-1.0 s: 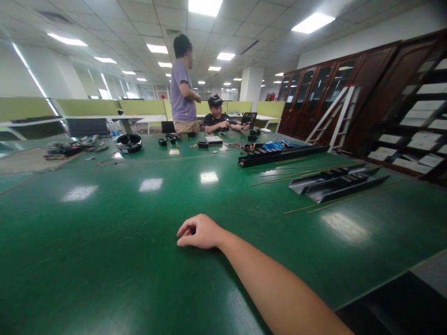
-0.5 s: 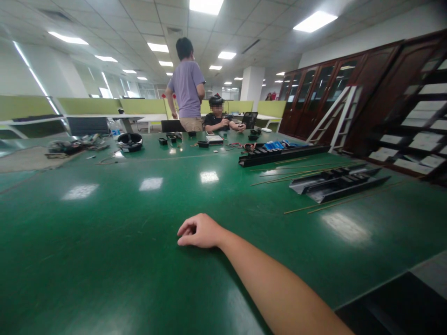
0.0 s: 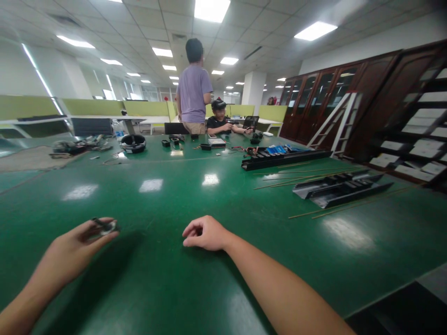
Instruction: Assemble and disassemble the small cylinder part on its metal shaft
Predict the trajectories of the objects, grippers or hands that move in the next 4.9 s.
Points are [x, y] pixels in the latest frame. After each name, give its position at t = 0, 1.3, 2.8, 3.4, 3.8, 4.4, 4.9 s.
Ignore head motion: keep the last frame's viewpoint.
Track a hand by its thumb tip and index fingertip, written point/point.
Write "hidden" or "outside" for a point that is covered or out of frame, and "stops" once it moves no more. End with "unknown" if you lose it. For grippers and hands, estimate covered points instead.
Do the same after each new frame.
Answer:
metal shaft with gray cylinder part: [105, 227] [180, 230] [183, 223] [183, 223] [184, 223] stops
left hand: [131, 227]/[126, 219] [184, 233]/[186, 225] [184, 229]/[180, 214] [183, 228]/[181, 218] [183, 228]/[183, 220] stops
right hand: [184, 246]/[184, 237] [192, 233]/[187, 220] [188, 232]/[189, 213] [190, 230]/[189, 212] [190, 229]/[186, 220] [189, 230]/[187, 223] [188, 231]/[188, 226]

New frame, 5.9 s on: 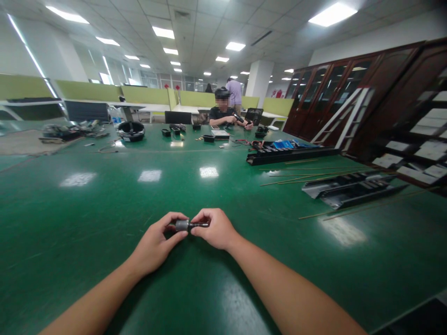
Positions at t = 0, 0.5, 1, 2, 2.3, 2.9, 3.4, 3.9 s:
right hand: [192, 231]/[192, 225] [192, 231]/[192, 225] [193, 231]/[194, 225] [193, 227]/[195, 223] [194, 226]/[196, 222] [195, 224]/[198, 220] stops

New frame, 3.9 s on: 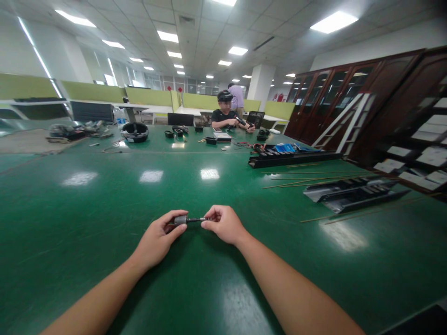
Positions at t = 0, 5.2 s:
metal shaft with gray cylinder part: [186, 220] [94, 226]
left hand: [187, 224]/[189, 214] [109, 229]/[101, 221]
right hand: [202, 224]/[205, 220] [192, 241]/[193, 237]

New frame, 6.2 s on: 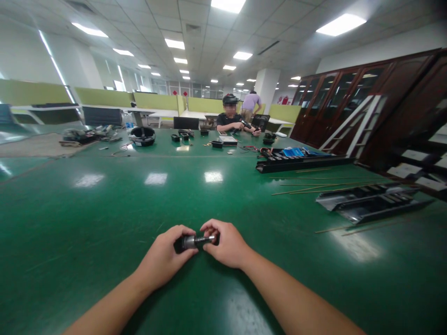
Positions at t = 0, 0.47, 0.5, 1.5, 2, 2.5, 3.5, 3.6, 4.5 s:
metal shaft with gray cylinder part: [194, 241] [196, 239] [196, 238] [183, 220] [183, 225] [191, 230] [198, 236] stops
left hand: [194, 248]/[196, 238] [197, 247]/[199, 235] [197, 246]/[199, 234] [183, 225]/[187, 215] [191, 226]/[185, 218] [194, 235]/[194, 224] [198, 243]/[198, 230] stops

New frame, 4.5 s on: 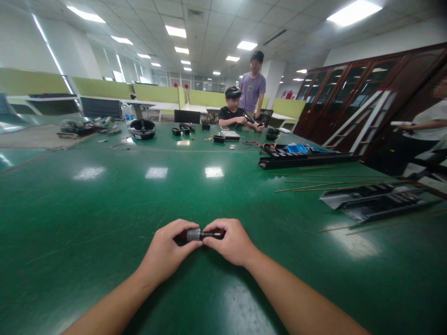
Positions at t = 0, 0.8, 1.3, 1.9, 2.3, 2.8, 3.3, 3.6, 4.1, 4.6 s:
left hand: [200, 242]/[199, 230] [198, 242]/[198, 231] [197, 240]/[197, 230] [198, 240]/[197, 229] [197, 239]/[196, 228] [196, 239]/[195, 227] [196, 238]/[195, 226] [196, 237]/[194, 225] [195, 236]/[194, 223] [194, 234]/[193, 222]
right hand: [205, 240]/[202, 235] [204, 242]/[203, 237] [203, 239]/[204, 237] [205, 239]/[206, 236] [208, 239]/[208, 235] [208, 238]/[208, 235] [208, 236]/[209, 233] stops

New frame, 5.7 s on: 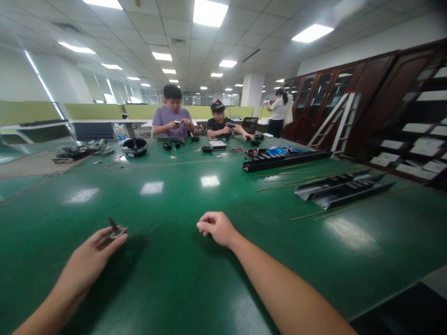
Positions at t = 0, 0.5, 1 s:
metal shaft with gray cylinder part: [101, 277] [14, 330] hidden
right hand: [197, 226]/[200, 227] [195, 232]/[196, 232] [193, 237]/[195, 234]

